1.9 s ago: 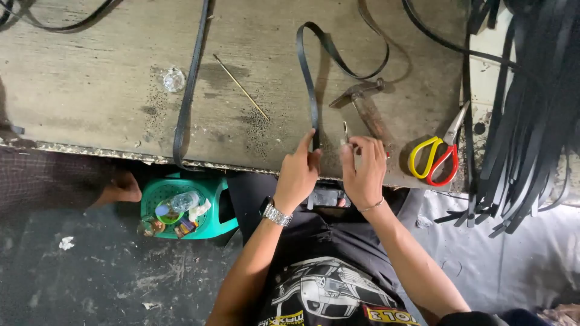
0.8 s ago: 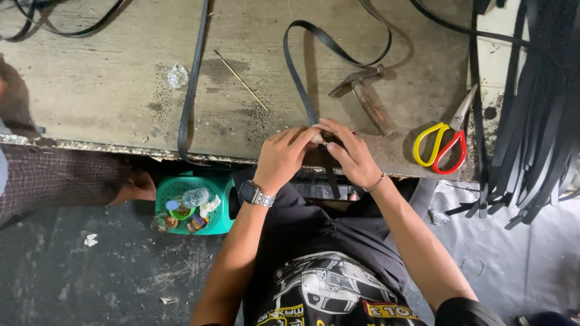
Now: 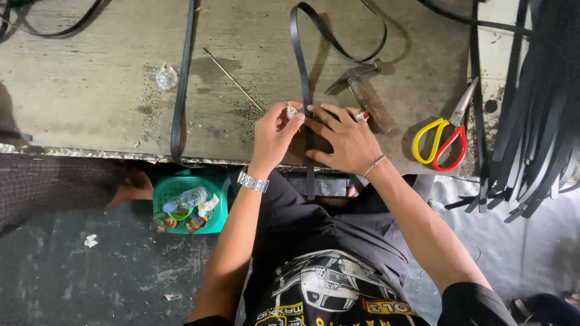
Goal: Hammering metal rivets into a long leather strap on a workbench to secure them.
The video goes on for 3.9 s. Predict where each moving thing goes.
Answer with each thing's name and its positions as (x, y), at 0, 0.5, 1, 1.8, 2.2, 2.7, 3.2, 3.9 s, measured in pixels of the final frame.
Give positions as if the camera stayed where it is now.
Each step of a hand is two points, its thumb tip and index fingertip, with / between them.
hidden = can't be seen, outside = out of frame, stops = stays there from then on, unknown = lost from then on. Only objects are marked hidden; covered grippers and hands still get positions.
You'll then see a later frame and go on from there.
long black leather strap: (298, 50) (293, 47) (307, 45) (307, 53) (308, 55) (308, 57) (308, 58) (303, 52)
metal punch with white wrapping: (291, 111) (282, 104) (288, 111) (302, 117) (304, 118) (303, 120) (308, 123) (311, 125)
wooden-handled hammer: (363, 91) (363, 91) (363, 91) (363, 91) (363, 91) (363, 91) (363, 91) (374, 101)
left hand: (300, 116)/(298, 107) (285, 103)/(286, 96) (291, 114)/(289, 104) (307, 120)/(306, 110) (309, 123)/(308, 111) (310, 124)/(308, 112) (314, 127)/(312, 117) (318, 132)/(319, 120)
right hand: (304, 152)/(307, 122) (304, 148)/(305, 121) (302, 150)/(307, 111) (302, 152)/(309, 112) (302, 151)/(309, 113) (302, 153)/(308, 113) (304, 152)/(310, 115) (369, 115)/(386, 114)

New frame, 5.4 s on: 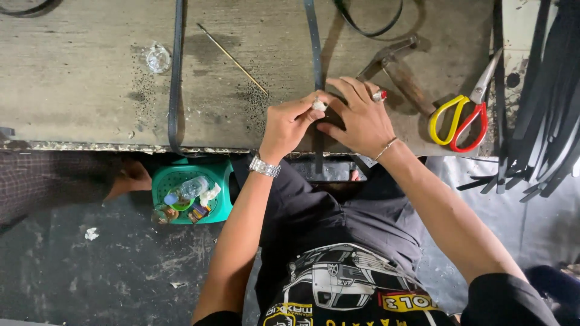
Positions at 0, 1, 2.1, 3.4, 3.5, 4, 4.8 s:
metal punch with white wrapping: (319, 106) (309, 87) (320, 97) (324, 101) stops
wooden-handled hammer: (399, 74) (399, 74) (399, 74) (392, 87) (379, 86) (354, 92) (382, 80)
left hand: (322, 112)/(321, 95) (315, 89)/(313, 76) (327, 102)/(328, 91) (330, 107)/(331, 97) (330, 107)/(329, 92) stops
right hand: (318, 125)/(322, 96) (316, 125)/(323, 89) (390, 83)/(418, 82) (400, 120)/(414, 120) (391, 114)/(396, 107) (369, 119)/(375, 109) (386, 108)/(394, 93)

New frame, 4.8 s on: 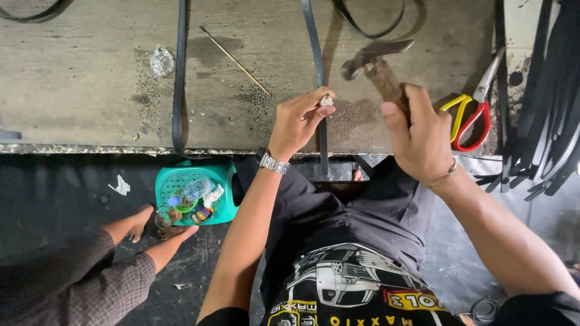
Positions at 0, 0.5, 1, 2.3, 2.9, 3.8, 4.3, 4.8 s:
long black leather strap: (313, 32) (313, 32) (308, 29) (308, 35) (306, 34) (306, 34) (306, 34) (301, 30)
metal punch with white wrapping: (326, 101) (325, 99) (298, 85) (316, 92) (323, 99) (324, 102) (321, 99) (293, 82)
wooden-handled hammer: (384, 79) (409, 76) (409, 76) (409, 76) (414, 73) (370, 88) (405, 66) (406, 70)
left hand: (330, 107)/(330, 92) (329, 103)/(328, 87) (299, 88)/(303, 77) (322, 97)/(321, 86) (327, 103)/(330, 95) (327, 108)/(327, 92) (325, 106)/(328, 96) (292, 86)/(299, 77)
right hand: (389, 106)/(396, 92) (349, 108)/(349, 92) (313, 130)/(322, 94) (314, 131)/(324, 98) (412, 86)/(427, 73) (373, 116)/(380, 104) (391, 81)/(404, 64) (323, 116)/(321, 97)

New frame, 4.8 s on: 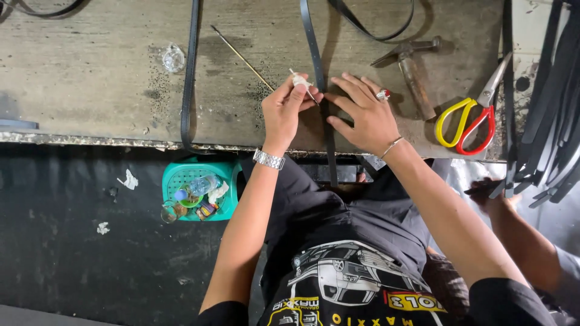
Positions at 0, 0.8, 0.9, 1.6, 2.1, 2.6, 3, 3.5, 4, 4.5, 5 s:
long black leather strap: (310, 32) (311, 40) (311, 41) stops
metal punch with white wrapping: (301, 82) (313, 86) (314, 87) (325, 97) (326, 99) (327, 99) (326, 98) (298, 85) (314, 91) (315, 91) (323, 96)
wooden-handled hammer: (412, 73) (412, 73) (412, 73) (410, 72) (362, 95) (377, 86) (409, 70) stops
left hand: (300, 86)/(307, 77) (314, 89)/(317, 79) (316, 90)/(318, 79) (329, 101)/(331, 88) (329, 105)/(328, 90) (329, 104)/(329, 90) (330, 103)/(331, 89) (300, 90)/(305, 79) (317, 94)/(318, 82) (318, 94)/(319, 82) (327, 101)/(330, 89)
right hand: (329, 117)/(327, 98) (326, 122)/(328, 105) (326, 123)/(328, 105) (401, 86)/(427, 76) (363, 115)/(378, 106) (379, 107)/(398, 113) (378, 102)/(382, 76) (320, 129)/(322, 96) (318, 134)/(328, 102) (318, 133)/(327, 102) (389, 82)/(417, 64)

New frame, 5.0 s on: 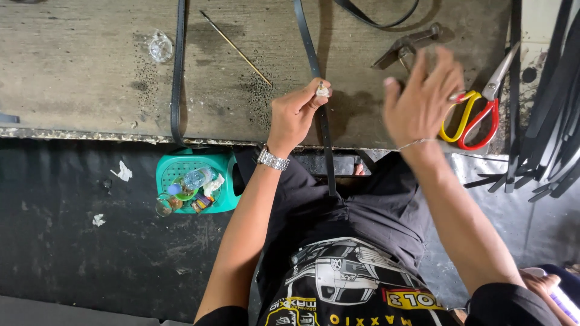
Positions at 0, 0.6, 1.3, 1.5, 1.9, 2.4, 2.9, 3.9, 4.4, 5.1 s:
metal punch with white wrapping: (322, 91) (325, 94) (325, 94) (324, 92) (292, 78) (308, 82) (311, 82) (318, 88) stops
wooden-handled hammer: (413, 66) (346, 91) (406, 68) (407, 71) (403, 78) (403, 78) (403, 78) (408, 69) (348, 83) (399, 72)
left hand: (325, 96)/(329, 83) (326, 99)/(328, 88) (330, 101)/(330, 85) (330, 98)/(331, 82) (291, 81)/(300, 72) (310, 84)/(312, 73) (314, 86)/(314, 71) (322, 94)/(321, 79) (324, 96)/(321, 81) (326, 96)/(325, 83)
right hand: (391, 74)/(421, 56) (349, 115)/(362, 88) (399, 81)/(419, 67) (388, 94)/(400, 70) (321, 114)/(323, 91) (317, 121)/(324, 96) (317, 121)/(324, 97) (407, 76)/(426, 78) (354, 107)/(365, 83) (403, 94)/(413, 67)

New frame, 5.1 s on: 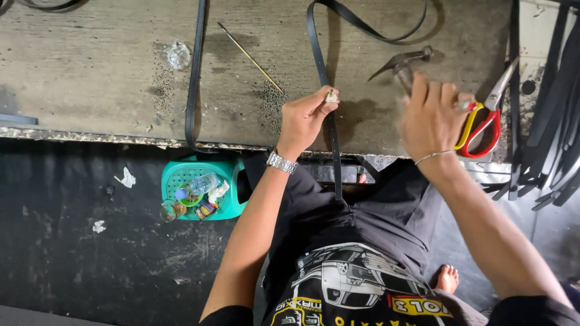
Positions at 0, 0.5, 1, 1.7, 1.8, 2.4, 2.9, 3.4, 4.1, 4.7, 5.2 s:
metal punch with white wrapping: (332, 97) (303, 84) (316, 88) (320, 89) (320, 89) (328, 96) (331, 101) (333, 100) (331, 101) (306, 85) (315, 86)
wooden-handled hammer: (407, 81) (425, 72) (425, 72) (425, 72) (425, 72) (418, 74) (373, 99) (380, 89) (420, 76) stops
left hand: (337, 103)/(337, 90) (305, 87)/(313, 79) (320, 92)/(321, 81) (323, 92)/(323, 79) (324, 92)/(324, 79) (332, 101)/(332, 88) (332, 104)/(329, 91) (337, 105)/(335, 91) (333, 105)/(333, 92) (305, 88)/(310, 77) (317, 88)/(319, 77)
right hand: (409, 104)/(419, 78) (327, 116)/(330, 92) (328, 126)/(333, 103) (329, 125)/(334, 102) (329, 125)/(334, 102) (418, 86)/(437, 76) (373, 122)/(388, 106) (379, 113)/(400, 109) (325, 125)/(330, 89) (321, 133)/(326, 96) (320, 133)/(329, 97)

